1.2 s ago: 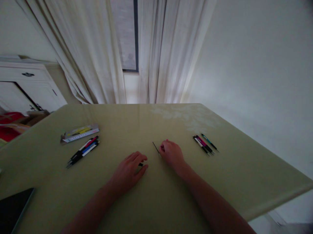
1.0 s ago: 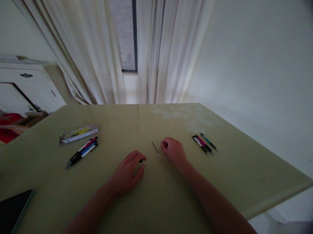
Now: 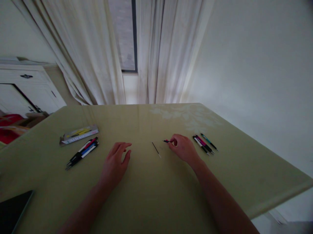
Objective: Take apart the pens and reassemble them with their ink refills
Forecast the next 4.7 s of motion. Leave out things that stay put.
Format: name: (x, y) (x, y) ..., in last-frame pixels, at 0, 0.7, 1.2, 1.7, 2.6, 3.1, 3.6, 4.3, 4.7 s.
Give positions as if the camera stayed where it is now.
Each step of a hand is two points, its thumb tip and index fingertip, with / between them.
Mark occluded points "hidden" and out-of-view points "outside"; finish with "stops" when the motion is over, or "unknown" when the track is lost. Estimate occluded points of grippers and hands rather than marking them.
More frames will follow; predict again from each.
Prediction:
thin ink refill: (156, 150) (156, 150) (156, 150) (156, 150) (157, 148) (162, 158) (165, 155) (170, 151) (167, 150)
left hand: (130, 150)/(132, 145) (129, 151)/(131, 147) (130, 151)/(131, 149) (131, 151)/(127, 160) (137, 156)/(128, 167) (140, 160)/(136, 166) (160, 148)/(162, 148) (156, 148)/(156, 149) (154, 147)/(154, 149)
right hand: (171, 143)/(172, 144) (171, 142)/(173, 145) (173, 139)/(174, 142) (171, 140)/(172, 142) (161, 151)/(160, 152) (165, 161)/(165, 160) (173, 150)/(174, 150) (168, 157)/(167, 155) (167, 156)/(165, 156)

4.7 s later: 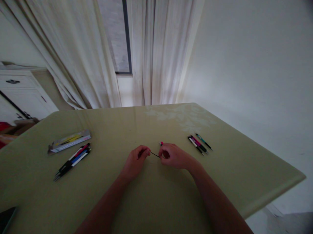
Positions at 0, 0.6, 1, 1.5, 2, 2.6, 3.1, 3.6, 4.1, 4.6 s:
pink pen barrel: (161, 144) (161, 144) (161, 144) (161, 144) (161, 144) (161, 144) (161, 144) (161, 144) (161, 144) (157, 150)
black pen grip section: (163, 148) (163, 148) (163, 148) (163, 148) (157, 132) (139, 144) (131, 155) (130, 161) (133, 163) (131, 164)
thin ink refill: (156, 155) (156, 155) (162, 143) (162, 144) (162, 141) (156, 143) (145, 159) (147, 158) (144, 161) (141, 159)
left hand: (149, 150)/(150, 152) (154, 155)/(154, 154) (153, 152)/(147, 142) (151, 157)/(158, 149) (152, 137)/(156, 128) (142, 143)/(144, 142) (133, 154)/(138, 150) (136, 159)/(141, 157) (138, 162)/(142, 163) (138, 162)/(141, 161)
right hand: (163, 158)/(161, 158) (156, 156)/(154, 158) (161, 148)/(162, 148) (162, 146)/(161, 148) (161, 142)/(161, 143) (154, 145)/(154, 145) (142, 160)/(140, 163) (145, 159)/(142, 161) (148, 159)/(144, 153) (156, 147)/(158, 146)

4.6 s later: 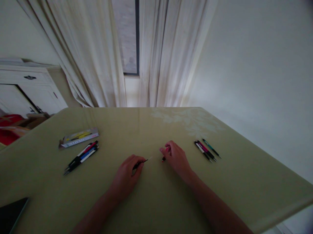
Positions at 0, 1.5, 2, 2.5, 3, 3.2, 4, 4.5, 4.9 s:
pink pen barrel: (166, 153) (155, 162) (155, 162) (155, 163) (156, 161) stops
black pen grip section: (137, 165) (140, 165) (140, 166) (140, 166) (141, 162) (142, 161) (143, 160) stops
left hand: (143, 163)/(146, 163) (144, 165)/(147, 163) (146, 167)/(147, 165) (147, 167)/(147, 165) (143, 162)/(143, 157) (142, 160)/(142, 160) (142, 160)/(143, 160) (141, 161)/(142, 158) (142, 160)/(145, 162)
right hand: (161, 150)/(163, 149) (151, 164)/(147, 164) (148, 165)/(148, 163) (148, 164)/(148, 166) (150, 159)/(150, 162) (150, 158)/(151, 161) (151, 156)/(152, 160) stops

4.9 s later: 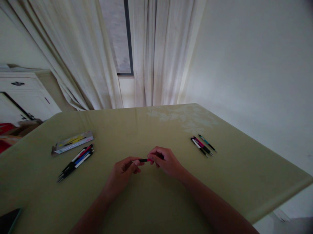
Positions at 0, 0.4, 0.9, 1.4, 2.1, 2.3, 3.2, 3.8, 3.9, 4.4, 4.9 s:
pink pen barrel: (154, 159) (154, 162) (155, 160) (153, 152) (154, 153) (155, 153) (200, 137) (201, 141) stops
black pen grip section: (142, 160) (142, 163) (144, 161) (144, 159) (143, 159) (143, 159) (181, 153) (207, 149) stops
blue pen barrel: (82, 157) (82, 157) (82, 157) (82, 157) (82, 157) (82, 157) (86, 154) (132, 156) (143, 162) (146, 164) (146, 163)
black pen grip section: (68, 171) (68, 171) (68, 171) (68, 171) (68, 171) (68, 171) hidden hidden hidden (138, 165) (135, 166)
left hand: (139, 161)/(143, 162) (139, 162)/(141, 161) (139, 163)/(141, 162) (141, 163)/(142, 161) (140, 163)/(140, 161) (140, 163)/(140, 160) (88, 155)/(83, 154) (128, 159)/(130, 155) (139, 167)/(141, 162) (139, 167)/(141, 167) (138, 165)/(138, 168)
right hand: (148, 156)/(149, 160) (146, 165)/(147, 167) (148, 164)/(150, 166) (152, 150)/(151, 147) (151, 152)/(151, 148) (151, 152)/(151, 148) (197, 135)/(198, 137) (158, 148)/(156, 144) (146, 161)/(146, 158) (146, 166)/(146, 168) (145, 165)/(145, 164)

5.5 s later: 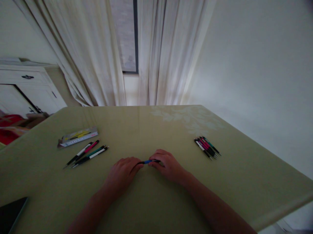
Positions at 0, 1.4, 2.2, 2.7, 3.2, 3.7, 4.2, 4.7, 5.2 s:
blue pen barrel: (150, 161) (150, 163) (157, 156) (165, 141) (172, 144) (172, 148) stops
black pen grip section: (139, 163) (140, 167) (136, 159) (133, 157) (138, 159) (138, 161) (138, 163) (133, 166) (136, 168)
thin ink refill: hidden hidden (142, 158) (139, 154) (144, 157) (148, 162) (150, 159) (155, 155) (159, 149)
left hand: (141, 164)/(142, 166) (140, 162)/(140, 169) (135, 160)/(140, 160) (135, 158)/(138, 156) (138, 161)/(142, 159) (142, 164)/(147, 163) (142, 163)/(144, 160) (140, 160)/(141, 162) (141, 164)/(142, 166)
right hand: (148, 164)/(149, 163) (148, 165)/(149, 163) (153, 159)/(152, 157) (165, 142)/(162, 140) (170, 144)/(168, 143) (161, 148)/(162, 148) (156, 156)/(157, 158) (161, 152)/(163, 154) (164, 153)/(165, 156)

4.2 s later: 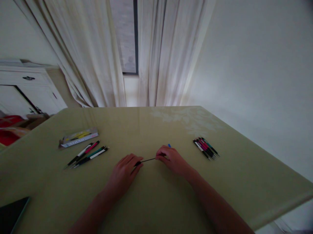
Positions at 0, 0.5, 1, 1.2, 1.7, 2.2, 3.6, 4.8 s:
black pen grip section: (137, 164) (133, 166) (135, 168) (136, 168) (138, 170) (139, 170) (149, 159) (168, 149)
thin ink refill: (149, 159) (154, 156) (159, 149) (157, 153) (154, 152) stops
left hand: (142, 164)/(143, 161) (139, 161)/(140, 162) (141, 164)/(141, 167) (141, 165)/(141, 167) (144, 166)/(146, 168) (145, 167)/(147, 167) (145, 166)/(143, 154) (138, 163)/(129, 175)
right hand: (155, 156)/(157, 159) (161, 153)/(162, 155) (164, 154)/(165, 157) (159, 157)/(161, 159) (146, 167)/(149, 167) (150, 167)/(150, 167) (153, 161)/(154, 162) (176, 140)/(179, 145)

